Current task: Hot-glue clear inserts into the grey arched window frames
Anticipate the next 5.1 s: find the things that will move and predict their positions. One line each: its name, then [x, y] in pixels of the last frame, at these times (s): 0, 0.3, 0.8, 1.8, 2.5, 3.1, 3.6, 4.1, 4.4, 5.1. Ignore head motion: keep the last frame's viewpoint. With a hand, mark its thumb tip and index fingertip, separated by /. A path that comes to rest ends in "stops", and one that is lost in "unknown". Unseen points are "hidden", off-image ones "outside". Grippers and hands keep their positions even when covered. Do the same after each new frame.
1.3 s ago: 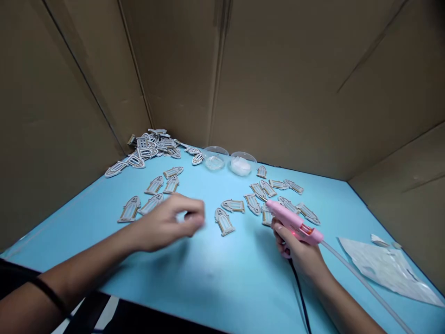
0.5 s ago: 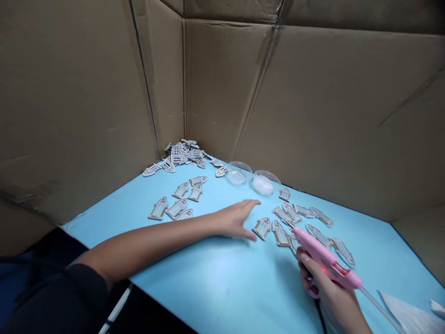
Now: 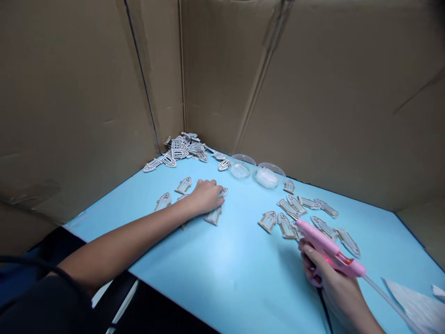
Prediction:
pink hot glue gun: [330, 250] [330, 248] [329, 241] [320, 247] [288, 267] [279, 276] [279, 278] [292, 265] [309, 250] [325, 248]
grey arched window frame: [213, 214] [224, 249] [224, 249] [243, 247] [244, 238] [248, 245] [247, 246] [244, 243] [243, 248] [241, 244]
grey arched window frame: [221, 192] [232, 215] [228, 211] hidden hidden hidden hidden hidden hidden hidden
left hand: [222, 200]/[221, 196] [230, 223]/[230, 214] [218, 221]/[233, 212] [238, 264]/[249, 238] [237, 255]/[253, 220] [241, 264]/[256, 231] [241, 266]/[254, 234] [238, 267]/[250, 229] [250, 241]/[250, 238] [234, 246]/[250, 230]
right hand: [301, 244]/[299, 250] [302, 242]/[301, 251] [305, 238]/[302, 247] [296, 243]/[295, 251] [280, 267]/[287, 278] [273, 273]/[286, 284] [273, 274]/[286, 285] [285, 265]/[292, 275] [292, 250]/[300, 260] [300, 244]/[304, 252]

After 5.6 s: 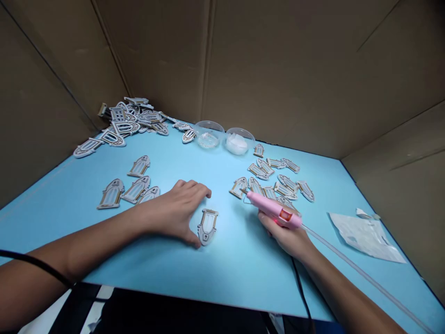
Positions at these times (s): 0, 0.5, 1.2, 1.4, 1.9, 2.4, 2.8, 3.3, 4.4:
pink hot glue gun: [275, 210] [250, 234] [248, 237] [247, 238] [265, 225] [287, 208] [283, 207] [281, 207] hidden
grey arched window frame: [207, 225] [216, 224] [216, 224] [215, 224] [212, 226] [213, 229] [212, 230] [213, 213] [243, 205]
grey arched window frame: hidden [177, 203] [177, 203] [177, 203] [177, 203] [177, 203] [177, 203] [187, 207] [203, 214]
left hand: [201, 247]/[206, 204] [211, 242]/[225, 206] [212, 243]/[224, 212] [212, 243]/[223, 212] [214, 235]/[219, 206] [193, 173]/[196, 172] [194, 235]/[230, 215] [206, 225]/[207, 207] [196, 231]/[212, 200]
right hand: [259, 215]/[266, 221] [247, 238]/[256, 242] [245, 240]/[254, 244] [246, 241]/[254, 244] [255, 229]/[263, 235] [266, 211]/[271, 219] [263, 211]/[268, 216] [263, 211]/[267, 216] unknown

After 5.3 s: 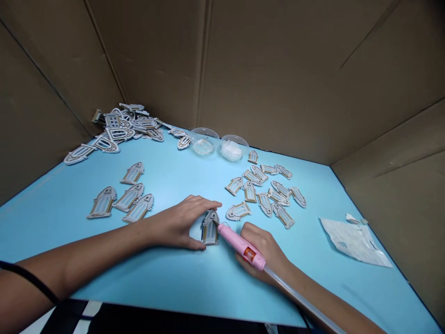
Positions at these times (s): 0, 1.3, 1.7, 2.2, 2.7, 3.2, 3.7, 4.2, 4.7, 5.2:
pink hot glue gun: [242, 247] [274, 218] [271, 217] [265, 223] [245, 244] [245, 248] [245, 248] [257, 236] [275, 219] [272, 220]
grey arched window frame: [210, 227] [206, 228] [205, 230] [202, 222] [209, 229] [210, 232] [210, 233] [205, 224] [205, 229] [203, 231]
left hand: [204, 249]/[221, 209] [186, 182]/[188, 183] [197, 235]/[216, 209] [189, 248]/[208, 203] [207, 253]/[222, 209] [207, 255]/[225, 212] [209, 258]/[224, 213] [203, 253]/[215, 205] [190, 179]/[192, 177] [188, 230]/[218, 215]
right hand: [237, 249]/[246, 252] [255, 221]/[261, 229] [254, 220]/[259, 227] [251, 227]/[260, 235] [241, 246]/[249, 252] [240, 246]/[249, 252] [241, 249]/[250, 253] [249, 236]/[258, 245] [258, 221]/[267, 231] [257, 222]/[267, 231]

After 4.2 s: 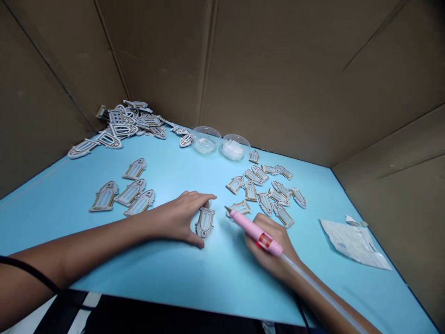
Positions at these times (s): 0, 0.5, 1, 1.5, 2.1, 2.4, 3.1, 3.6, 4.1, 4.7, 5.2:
pink hot glue gun: [257, 233] [275, 216] [272, 217] [272, 217] [256, 231] [259, 230] [273, 224] [270, 225] [253, 233] [245, 241] [245, 245]
grey arched window frame: [205, 221] [205, 225] [204, 227] [211, 219] [206, 217] [232, 214] stops
grey arched window frame: [135, 169] [135, 169] [135, 169] [135, 169] [135, 169] [135, 169] [135, 169] [135, 172] [204, 213] [211, 223] [211, 226]
left hand: [203, 249]/[216, 202] [191, 176]/[194, 174] [189, 226]/[219, 212] [193, 235]/[203, 215] [198, 238]/[213, 204] [203, 201]/[203, 195] [194, 204]/[193, 200] [143, 173]/[146, 165] [199, 238]/[209, 201] [207, 241]/[224, 199] [208, 245]/[226, 206]
right hand: [249, 233]/[258, 242] [258, 219]/[267, 228] [258, 219]/[267, 228] [257, 219]/[266, 228] [247, 233]/[257, 243] [249, 231]/[258, 242] [257, 223]/[265, 234] [253, 227]/[252, 230] [246, 232]/[257, 243] [241, 241]/[249, 248] [238, 245]/[247, 251]

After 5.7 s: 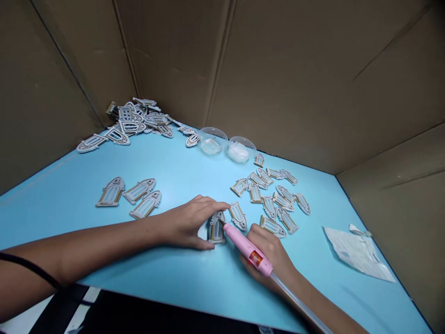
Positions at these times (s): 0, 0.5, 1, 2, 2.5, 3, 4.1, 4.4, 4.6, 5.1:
pink hot glue gun: [248, 249] [270, 231] [278, 226] [251, 243] [252, 248] [252, 247] [276, 227] stops
grey arched window frame: [216, 228] [211, 225] [211, 226] [214, 228] [215, 230] [215, 228] [205, 226] [201, 233] [202, 229] [199, 199]
left hand: [213, 248]/[230, 210] [210, 249]/[224, 215] [197, 203]/[213, 197] [212, 254]/[222, 217] [215, 256]/[224, 220] [214, 255]/[222, 220] [191, 216]/[219, 214] [183, 221]/[216, 212] [192, 222]/[208, 220] [182, 216]/[179, 206]
right hand: [242, 249]/[250, 255] [259, 229]/[267, 242] [265, 225]/[275, 239] [246, 244]/[255, 253] [246, 247]/[256, 255] [247, 248]/[255, 255] [263, 226]/[272, 240] stops

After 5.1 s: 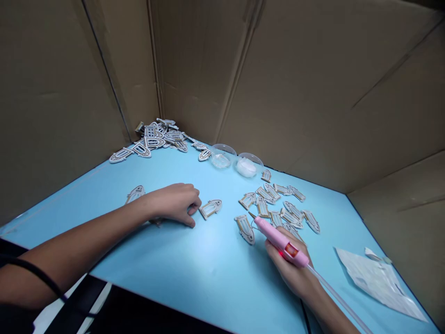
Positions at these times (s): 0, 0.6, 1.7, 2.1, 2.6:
pink hot glue gun: [282, 241] [282, 243] [297, 239] [270, 244] [255, 258]
grey arched window frame: [210, 209] [232, 195] stops
grey arched window frame: [165, 211] [162, 215] [225, 226] [221, 220] [228, 232]
left hand: [193, 224]/[192, 214] [176, 208]/[178, 202] [218, 232]/[229, 218] [217, 238]/[227, 203] [220, 253]/[239, 219]
right hand: [269, 239]/[278, 254] [267, 241]/[277, 255] [272, 235]/[271, 240] [260, 241]/[263, 250] [252, 260]/[259, 265]

